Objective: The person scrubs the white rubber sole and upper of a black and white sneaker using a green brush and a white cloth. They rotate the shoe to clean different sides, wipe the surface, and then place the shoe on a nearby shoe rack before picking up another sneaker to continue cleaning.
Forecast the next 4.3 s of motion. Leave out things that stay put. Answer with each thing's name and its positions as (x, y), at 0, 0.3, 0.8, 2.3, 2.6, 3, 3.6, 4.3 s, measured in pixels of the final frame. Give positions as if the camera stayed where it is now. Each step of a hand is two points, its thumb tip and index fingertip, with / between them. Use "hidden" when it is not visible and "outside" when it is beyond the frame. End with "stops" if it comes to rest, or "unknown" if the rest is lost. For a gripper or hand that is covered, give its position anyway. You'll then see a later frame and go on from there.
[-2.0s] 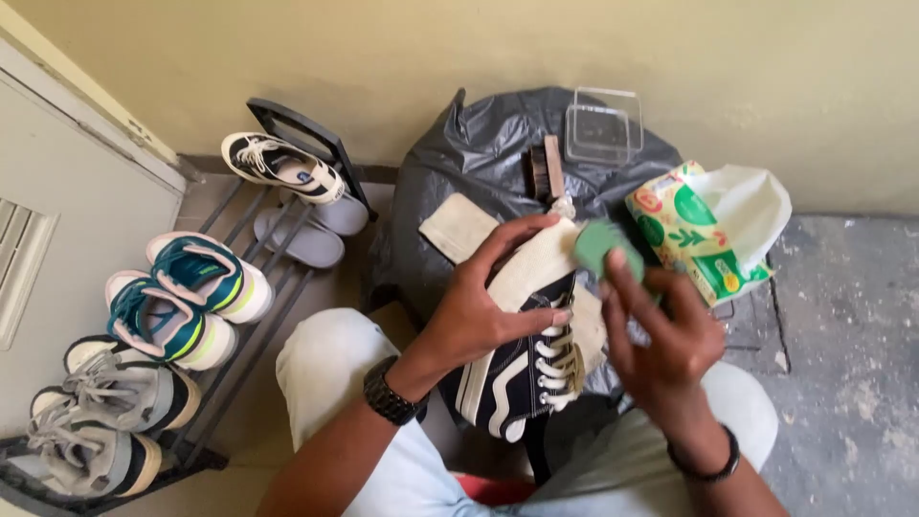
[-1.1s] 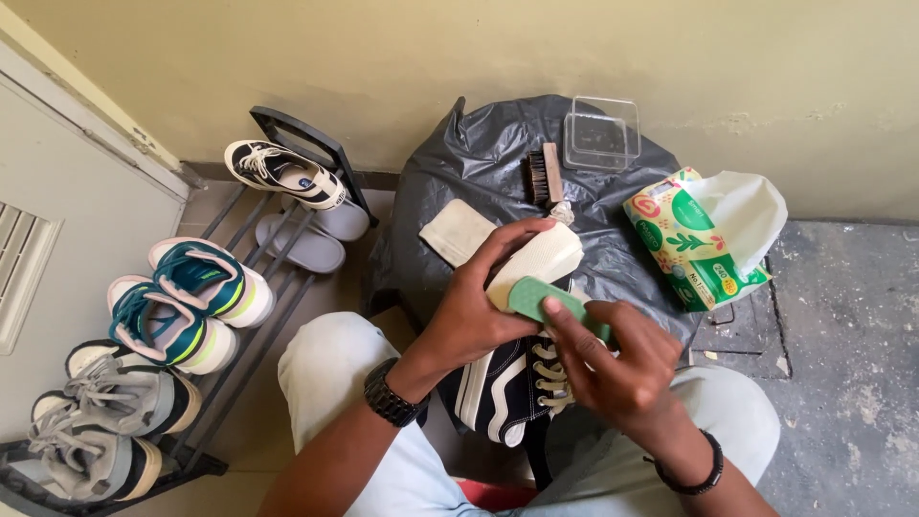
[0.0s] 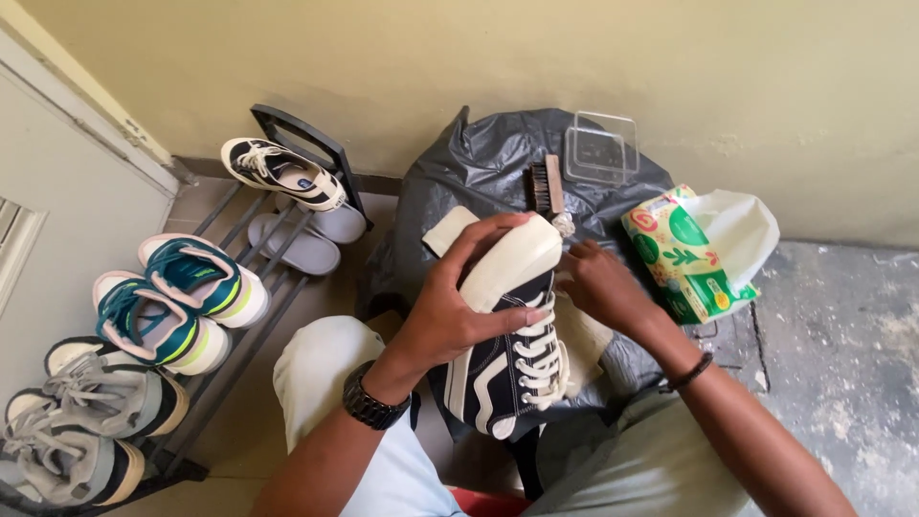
black and white sneaker: (507, 330) (508, 327) (508, 329) (524, 340) (527, 341) (532, 339) (600, 364) (575, 320)
crumpled white wipe: (579, 263) (599, 236) (549, 241) (571, 227) (572, 278) stops
left hand: (537, 324)/(516, 217) (541, 318)/(521, 216) (547, 318)/(525, 211) (562, 338)/(546, 223) (550, 336)/(526, 208) (520, 277)/(499, 176) (581, 244)/(573, 206) (582, 392)/(545, 255)
right hand: (558, 294)/(556, 276) (599, 243)/(617, 227) (548, 259)/(544, 238) (575, 236)/(567, 228) (601, 257)/(589, 241) (623, 446)/(604, 343) (657, 413)/(647, 391) (611, 350)/(620, 304)

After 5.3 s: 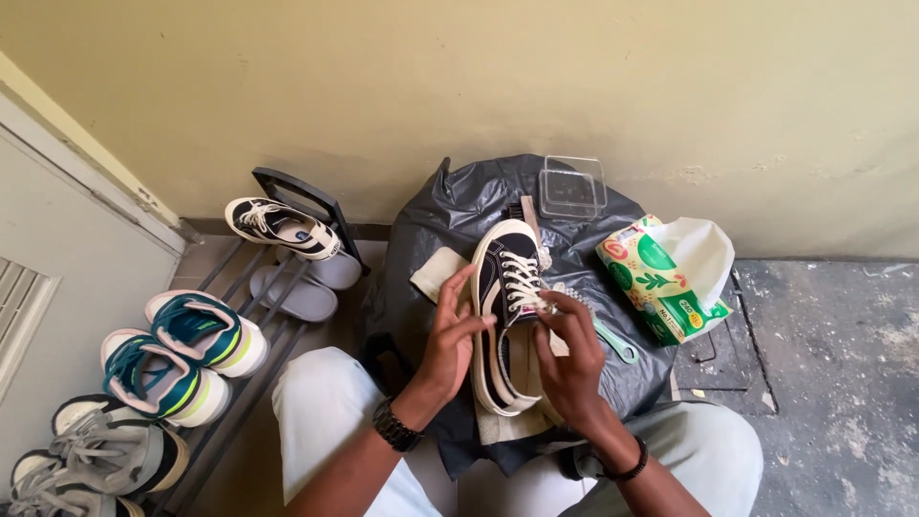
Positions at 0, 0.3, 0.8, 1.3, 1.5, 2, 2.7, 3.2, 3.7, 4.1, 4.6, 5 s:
black and white sneaker: (510, 313) (531, 315) (514, 312) (478, 246) (471, 265) (483, 268) (503, 292) (509, 304) (497, 292) (502, 301) (495, 291) (495, 293)
green plastic brush: (606, 333) (606, 333) (606, 333) (586, 314) (581, 303) (555, 237) (509, 245) (521, 243) (493, 319) (507, 261) (482, 313) (493, 302)
left hand: (498, 316)/(476, 262) (475, 292)/(465, 260) (476, 285)/(490, 271) (445, 223)/(453, 206) (438, 232)/(459, 228) (453, 236)/(463, 216) (483, 263)/(478, 232) (501, 295)/(490, 240) (470, 259)/(474, 236) (488, 267)/(485, 237) (470, 256)/(472, 236) (476, 267)/(487, 242)
right hand: (536, 321)/(536, 316) (587, 301)/(591, 302) (557, 310)/(561, 309) (594, 329)/(600, 306) (595, 330)/(594, 310) (594, 252)/(566, 210) (534, 268)/(527, 235) (552, 266)/(543, 240) (535, 328)/(510, 316) (553, 283)/(538, 257) (528, 328)/(502, 314) (541, 314)/(510, 292)

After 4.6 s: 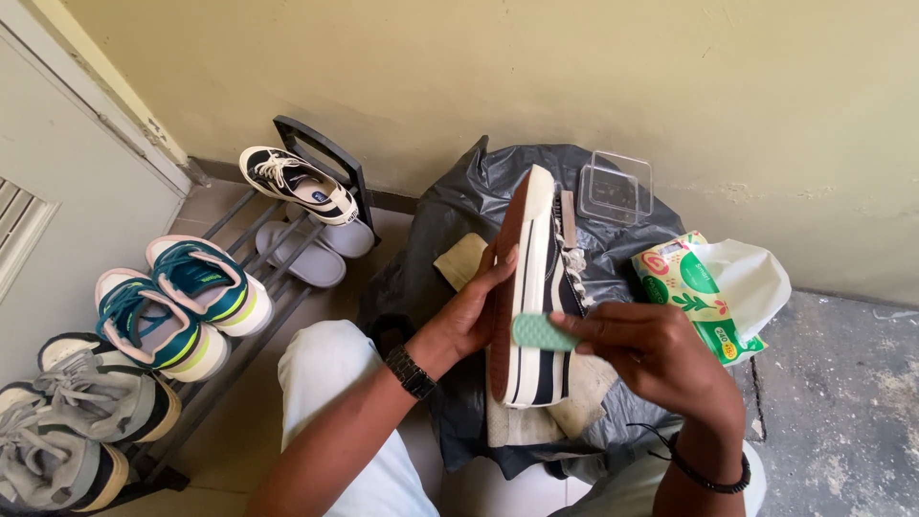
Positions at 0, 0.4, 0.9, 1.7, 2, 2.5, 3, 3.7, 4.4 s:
black and white sneaker: (533, 292) (536, 296) (543, 310) (533, 292) (547, 307) (544, 315) (555, 317) stops
green plastic brush: (553, 332) (561, 320) (589, 261) (566, 300) (597, 252) (588, 267) (582, 264) (606, 247) (605, 260)
left hand: (515, 252)/(513, 228) (524, 267)/(532, 238) (538, 271)/(535, 241) (524, 253)/(520, 230) (549, 310)/(530, 240) (550, 319)/(519, 244) (559, 341)/(532, 243) (561, 365)/(543, 240) (555, 374)/(550, 240)
right hand: (579, 344)/(554, 326) (592, 330)/(563, 302) (606, 283)/(597, 256) (596, 312)/(572, 295) (616, 274)/(607, 245) (610, 286)/(600, 264) (603, 285)/(591, 266) (627, 268)/(614, 241) (639, 279)/(617, 254)

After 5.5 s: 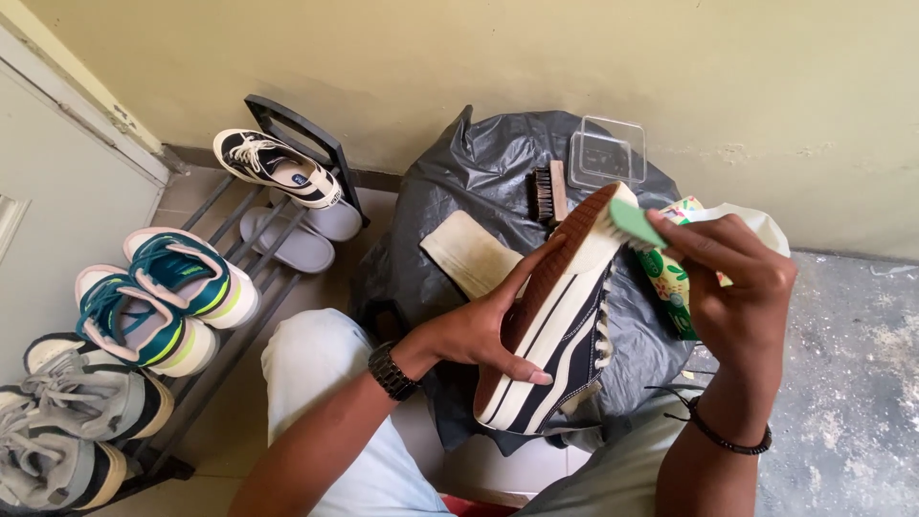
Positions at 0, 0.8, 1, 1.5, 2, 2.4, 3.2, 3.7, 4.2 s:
black and white sneaker: (560, 313) (544, 289) (532, 274) (540, 291) (534, 284) (533, 284) (548, 306) (557, 317) (545, 303)
green plastic brush: (640, 228) (587, 235) (546, 287) (600, 218) (569, 256) (576, 253) (644, 195) (658, 192) (655, 197)
left hand: (542, 383)/(560, 239) (542, 343)/(534, 210) (536, 321)/(516, 197) (538, 351)/(534, 209) (533, 341)/(519, 199) (533, 346)/(524, 203) (535, 365)/(547, 225) (535, 387)/(565, 240) (519, 360)/(541, 219)
right hand: (690, 241)/(658, 215) (625, 245)/(606, 227) (587, 279)/(552, 270) (620, 234)/(611, 215) (604, 261)/(585, 258) (602, 261)/(589, 251) (664, 217)/(660, 194) (671, 223)/(673, 192) (668, 230)/(677, 197)

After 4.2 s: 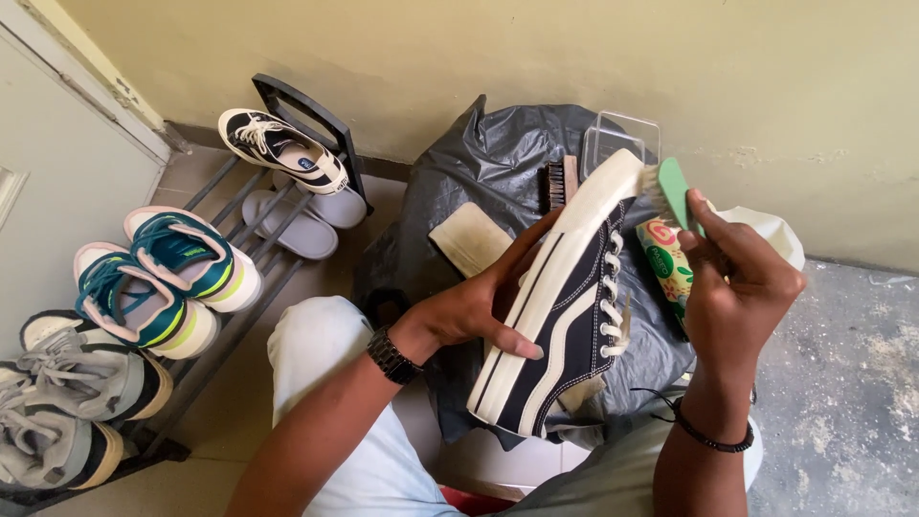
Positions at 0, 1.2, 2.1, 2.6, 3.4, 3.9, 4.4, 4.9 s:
black and white sneaker: (560, 299) (558, 303) (554, 296) (555, 298) (556, 298) (553, 297) (557, 292) (560, 275)
green plastic brush: (675, 197) (702, 192) (595, 269) (601, 277) (633, 235) (597, 270) (596, 276) (717, 172)
right hand: (685, 230)/(698, 198) (713, 217)/(725, 191) (625, 278)/(613, 264) (630, 282)/(618, 265) (647, 250)/(647, 238) (631, 275)/(614, 261) (639, 273)/(613, 269) (719, 214)/(729, 166)

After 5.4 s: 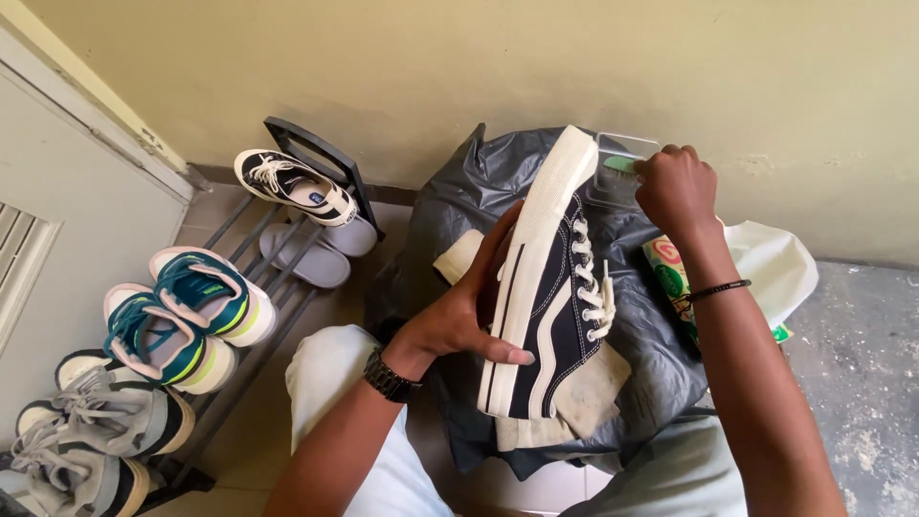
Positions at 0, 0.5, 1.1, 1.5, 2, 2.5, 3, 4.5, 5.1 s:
black and white sneaker: (546, 280) (544, 271) (541, 280) (546, 299) (549, 301) (551, 303) (550, 301) (553, 307) (517, 266)
green plastic brush: (625, 164) (633, 163) (645, 263) (606, 294) (626, 261) (596, 296) (586, 308) (633, 246) (621, 291)
left hand: (522, 371)/(518, 201) (521, 366)/(515, 196) (530, 356)/(527, 207) (530, 377)/(534, 231) (534, 375)/(539, 228) (536, 379)/(544, 233) (533, 378)/(541, 230) (532, 379)/(549, 235) (500, 339)/(481, 204)
right hand: (646, 185)/(637, 175) (658, 182)/(648, 164) (649, 286)/(655, 245) (615, 309)/(615, 274) (625, 282)/(633, 254) (611, 311)/(608, 277) (604, 317)/(600, 292) (640, 268)/(651, 238) (637, 285)/(646, 306)

